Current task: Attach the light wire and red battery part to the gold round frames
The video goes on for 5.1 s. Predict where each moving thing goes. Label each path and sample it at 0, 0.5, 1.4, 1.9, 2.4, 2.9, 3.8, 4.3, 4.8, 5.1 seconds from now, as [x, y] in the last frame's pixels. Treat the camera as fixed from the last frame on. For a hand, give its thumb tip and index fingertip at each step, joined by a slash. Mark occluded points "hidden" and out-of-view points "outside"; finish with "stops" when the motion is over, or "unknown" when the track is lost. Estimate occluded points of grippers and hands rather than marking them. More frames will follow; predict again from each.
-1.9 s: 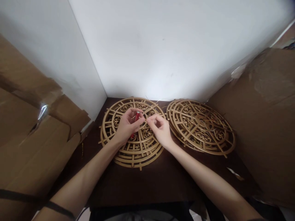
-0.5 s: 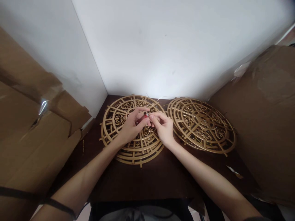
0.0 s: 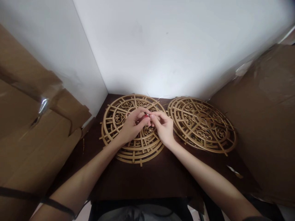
red batteries held end to end: [144, 117] [142, 116] [143, 118] [144, 117] [143, 119] [143, 119] [137, 124] [133, 127] stops
thin light wire: [150, 115] [148, 114] [152, 114] [151, 115] [151, 116] [150, 116] [153, 112] [149, 109] [148, 111] [147, 119]
left hand: [150, 119]/[151, 115] [149, 116]/[148, 113] [151, 119]/[151, 115] [151, 119]/[152, 115] [150, 118]/[152, 113] [150, 118]/[151, 115] [147, 114]/[145, 113] [141, 109]/[139, 110] stops
right hand: [151, 116]/[149, 116] [149, 118]/[147, 117] [155, 115]/[154, 115] [152, 116]/[150, 118] [152, 116]/[151, 120] [153, 116]/[151, 119] [165, 109]/[155, 116] [158, 114]/[158, 107] [156, 113]/[151, 113] [151, 119]/[147, 121]

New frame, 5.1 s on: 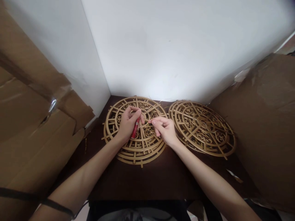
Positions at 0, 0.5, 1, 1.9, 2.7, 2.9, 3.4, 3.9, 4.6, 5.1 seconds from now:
thin light wire: [149, 120] [142, 135] [139, 138] [139, 137] [141, 137] [140, 137] [140, 137] [140, 137] [143, 138] [143, 139]
right hand: [152, 121]/[149, 123] [143, 138]/[141, 139] [140, 141]/[141, 140] [142, 141]/[138, 141] [143, 139]/[142, 137] [142, 139]/[141, 137] [142, 140]/[141, 138] [142, 140]/[142, 137] [142, 137]/[146, 142] [143, 137]/[148, 144]

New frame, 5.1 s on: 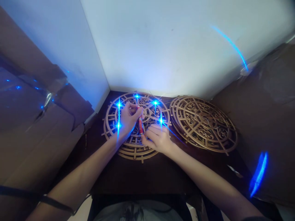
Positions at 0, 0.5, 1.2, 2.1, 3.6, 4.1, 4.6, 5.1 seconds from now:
red batteries held end to end: [140, 122] [141, 122] [141, 122] [141, 122] [141, 124] [136, 129] [137, 130] [134, 139]
thin light wire: [143, 134] [143, 135] [143, 135] [143, 135] [141, 137] [148, 118] [156, 115] [158, 116]
left hand: [144, 108]/[138, 109] [145, 108]/[138, 109] [146, 108]/[138, 109] [145, 108]/[138, 109] [146, 109]/[139, 110] [149, 112]/[144, 113] [151, 114]/[151, 116] [153, 119]/[154, 123]
right hand: [143, 133]/[149, 140] [142, 133]/[149, 141] [143, 134]/[150, 142] [143, 134]/[150, 141] [141, 136]/[148, 141] [152, 121]/[148, 123] [166, 109]/[160, 117] [164, 111]/[162, 108]

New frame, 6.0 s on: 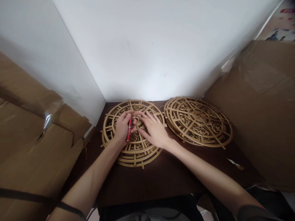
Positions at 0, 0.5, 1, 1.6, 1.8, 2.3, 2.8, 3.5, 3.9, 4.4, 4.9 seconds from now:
red batteries held end to end: [130, 129] [130, 139] [132, 141] [131, 139] [132, 135] [133, 133] [131, 139] [128, 129] [127, 128] [126, 130] hidden
thin light wire: [138, 122] [139, 122] [140, 123] [141, 122] [141, 121] [142, 120] [142, 127] [143, 126] [142, 125] [142, 126] [141, 127]
left hand: [134, 114]/[134, 113] [138, 118]/[133, 106] [140, 121]/[133, 103] [140, 120]/[135, 105] [141, 121]/[138, 108] [141, 122]/[139, 110] [141, 117]/[140, 112] [126, 111]/[133, 111] [122, 111]/[132, 110] [129, 114]/[128, 106] [129, 119]/[134, 109]
right hand: [139, 130]/[139, 118] [141, 130]/[138, 123] [144, 128]/[142, 121] [144, 128]/[142, 124] [144, 127]/[142, 120] [148, 125]/[141, 121] [150, 131]/[143, 135] [150, 130]/[145, 128] [150, 129]/[144, 128] [149, 129]/[142, 129] [148, 129]/[142, 131]

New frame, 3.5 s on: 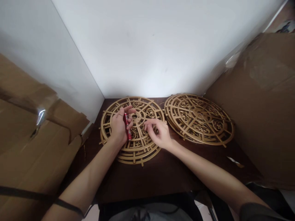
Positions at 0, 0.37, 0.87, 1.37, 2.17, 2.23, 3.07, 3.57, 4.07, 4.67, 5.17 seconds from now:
red batteries held end to end: [127, 126] [126, 125] [125, 127] hidden hidden hidden hidden hidden [100, 115] [114, 138] [121, 137]
left hand: [125, 107]/[132, 107] [120, 107]/[131, 107] [128, 111]/[127, 102] [128, 116]/[133, 106] [134, 118]/[134, 117] [135, 118]/[135, 117] [133, 118]/[129, 119] [124, 113]/[121, 115] [104, 100]/[92, 91] [134, 125]/[135, 125] [138, 121]/[141, 111]

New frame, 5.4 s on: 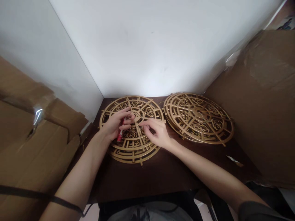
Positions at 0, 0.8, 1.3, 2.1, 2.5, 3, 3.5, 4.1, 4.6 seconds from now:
red batteries held end to end: [121, 130] [126, 125] [130, 133] [130, 129] stops
thin light wire: [140, 124] [140, 123] [146, 116] [145, 118] stops
left hand: [133, 115]/[134, 109] [129, 108]/[130, 102] [144, 118]/[146, 115] [145, 117]/[141, 118] [145, 118]/[143, 118] [145, 121]/[142, 118] [146, 122]/[146, 119] [145, 119]/[144, 119] [144, 116]/[142, 116]
right hand: [146, 126]/[140, 127] [146, 126]/[141, 126] [148, 118]/[147, 117] [149, 119]/[147, 116] [147, 120]/[142, 118] [147, 120]/[142, 120] [146, 121]/[141, 121] stops

